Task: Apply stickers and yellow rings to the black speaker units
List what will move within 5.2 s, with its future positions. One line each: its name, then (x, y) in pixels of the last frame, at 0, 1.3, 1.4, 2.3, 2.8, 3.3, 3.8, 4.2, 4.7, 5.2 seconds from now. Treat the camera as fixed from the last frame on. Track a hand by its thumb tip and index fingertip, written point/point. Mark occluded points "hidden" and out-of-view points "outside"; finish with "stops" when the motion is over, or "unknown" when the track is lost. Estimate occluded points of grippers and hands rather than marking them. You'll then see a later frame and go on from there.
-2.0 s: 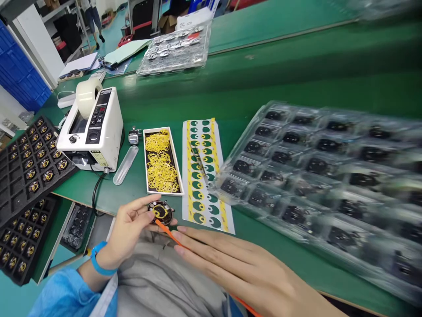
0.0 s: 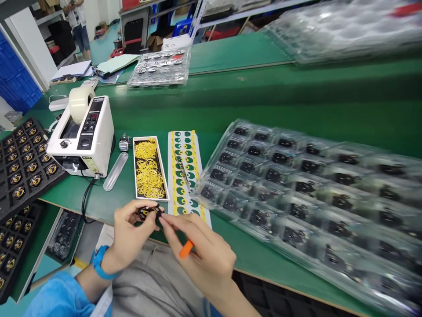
orange pointed stick: (187, 249) (172, 230) (169, 227) (172, 181) (169, 175) (184, 197) (293, 135) (284, 132) (197, 176) (201, 180)
black round speaker unit with yellow ring: (150, 212) (144, 207) (144, 209) (132, 189) (122, 189) (120, 188) (122, 189) (122, 189) (152, 181) (167, 184)
left hand: (157, 213)/(156, 206) (146, 216)/(150, 194) (147, 216)/(152, 195) (132, 190)/(135, 179) (120, 190)/(124, 181) (116, 187)/(121, 179) (117, 187)/(122, 179) (119, 188)/(124, 179) (153, 185)/(153, 167) (165, 194)/(168, 169)
right hand: (166, 221)/(160, 220) (155, 205)/(151, 207) (155, 205)/(150, 209) (166, 181)/(166, 186) (161, 178)/(163, 185) (194, 198)/(180, 191) (281, 135)/(287, 132) (271, 128)/(278, 132) (171, 174)/(169, 188) (173, 179)/(172, 189)

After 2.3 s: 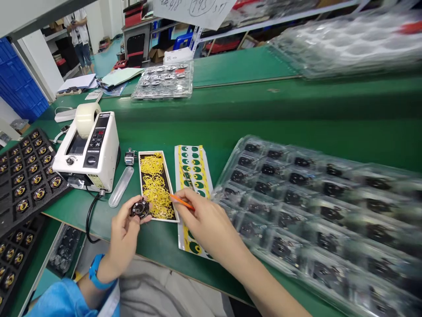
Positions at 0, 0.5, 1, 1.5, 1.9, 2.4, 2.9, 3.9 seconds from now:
orange pointed stick: (183, 203) (178, 193) (195, 220) (312, 155) (302, 153) (213, 204) (216, 208) (189, 206)
black round speaker unit with yellow ring: (140, 209) (128, 208) (126, 206) (128, 207) (129, 208) (162, 204) (178, 209) (171, 209)
left hand: (139, 211)/(142, 198) (127, 209)/(130, 198) (122, 205)/(127, 196) (123, 205)/(128, 195) (126, 207)/(130, 196) (163, 209)/(163, 189) (177, 220)/(178, 192) (173, 209)/(179, 209)
right hand: (176, 202)/(175, 207) (170, 197)/(172, 204) (206, 221)/(191, 212) (298, 154)/(305, 151) (287, 147)/(295, 151) (183, 200)/(180, 213) (185, 204)/(184, 215) (181, 202)/(180, 209)

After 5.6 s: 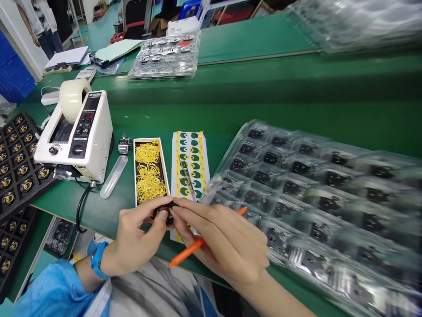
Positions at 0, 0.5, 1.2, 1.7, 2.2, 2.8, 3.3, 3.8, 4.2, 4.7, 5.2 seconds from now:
orange pointed stick: (201, 241) (198, 243) (195, 240) (205, 264) (212, 247) (195, 237) (197, 235) (199, 233) (189, 226) stops
black round speaker unit with yellow ring: (165, 212) (163, 214) (157, 210) (154, 218) (160, 213) (155, 208) (156, 216) (157, 226) (159, 229) (160, 233) (158, 229)
piece of clear tape: hidden hidden hidden hidden hidden (61, 178) (61, 178) (100, 202) (145, 229) (160, 235) (160, 231)
left hand: (165, 211)/(175, 198) (162, 215)/(173, 202) (162, 208)/(154, 206) (168, 223)/(152, 219) (185, 220)/(158, 220) (160, 207)/(158, 212) (95, 205)/(95, 193) (79, 180)/(81, 189) (143, 227)/(135, 239) (155, 230)/(150, 243) (154, 224)/(148, 237)
right hand: (177, 211)/(170, 212) (174, 213)/(168, 216) (171, 215)/(171, 212) (171, 223)/(170, 237) (176, 218)/(187, 244) (167, 212)/(183, 236) unknown

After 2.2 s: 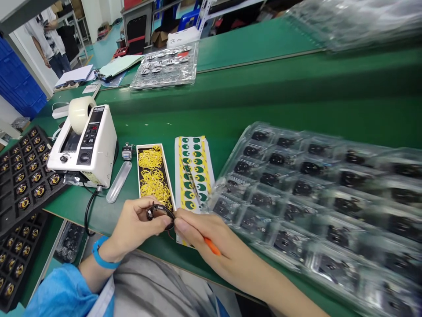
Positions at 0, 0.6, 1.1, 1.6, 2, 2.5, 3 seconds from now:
orange pointed stick: (211, 246) (197, 237) (198, 235) (199, 233) (191, 227) stops
black round speaker unit with yellow ring: (162, 215) (158, 210) (159, 218) (160, 227) (163, 230) (163, 235) (162, 231)
piece of clear tape: hidden (71, 183) (71, 183) (106, 204) (147, 228) (163, 236) (163, 232)
left hand: (185, 220)/(161, 222) (162, 209)/(162, 215) (102, 207)/(102, 198) (88, 185)/(89, 193) (145, 227)/(139, 238) (159, 231)/(154, 244) (158, 226)/(152, 239)

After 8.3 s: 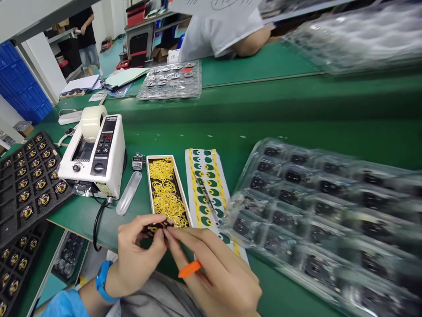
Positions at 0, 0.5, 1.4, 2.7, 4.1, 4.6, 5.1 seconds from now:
orange pointed stick: (190, 269) (196, 249) (287, 171) (203, 228) (178, 232) (198, 266) (200, 269)
black round speaker unit with yellow ring: (157, 229) (163, 226) (136, 221) (165, 232) (158, 231) (160, 238) (162, 243)
left hand: (161, 228)/(168, 220) (162, 235)/(170, 210) (138, 222)/(136, 211) (164, 247)/(165, 216) (165, 232)/(167, 234) (169, 236)/(165, 231) (165, 243)/(171, 230)
right hand: (173, 236)/(163, 233) (175, 227)/(173, 239) (286, 174)/(273, 182) (163, 223)/(172, 242) (171, 224)/(172, 235) (173, 240)/(163, 238) (174, 244)/(165, 239)

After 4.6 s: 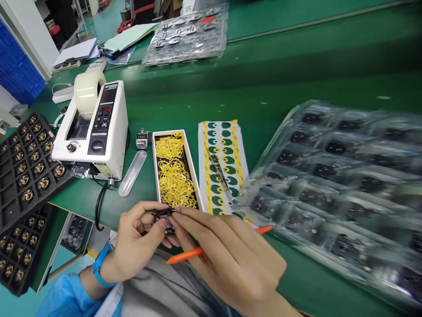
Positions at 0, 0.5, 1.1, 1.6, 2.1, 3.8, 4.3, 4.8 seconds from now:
orange pointed stick: (208, 248) (210, 252) (213, 247) (216, 250) (213, 247) (207, 231) (217, 229) (228, 228)
black round speaker unit with yellow ring: (165, 219) (167, 225) (169, 223) (172, 225) (170, 226) (171, 222) (180, 226) (190, 229)
piece of clear tape: (80, 170) (80, 170) (80, 170) (80, 170) (80, 170) (80, 170) (79, 178) (153, 247)
left hand: (175, 217)/(170, 212) (170, 224)/(177, 210) (169, 224)/(178, 211) (174, 225)/(181, 214) (169, 224)/(179, 214) (158, 229)/(180, 215) (77, 175)/(86, 182) (144, 209)/(138, 229)
right hand: (180, 221)/(169, 220) (181, 225)/(171, 221) (184, 226)/(175, 222) (190, 230)/(178, 223) (185, 226)/(177, 222) (178, 219)/(172, 237) unknown

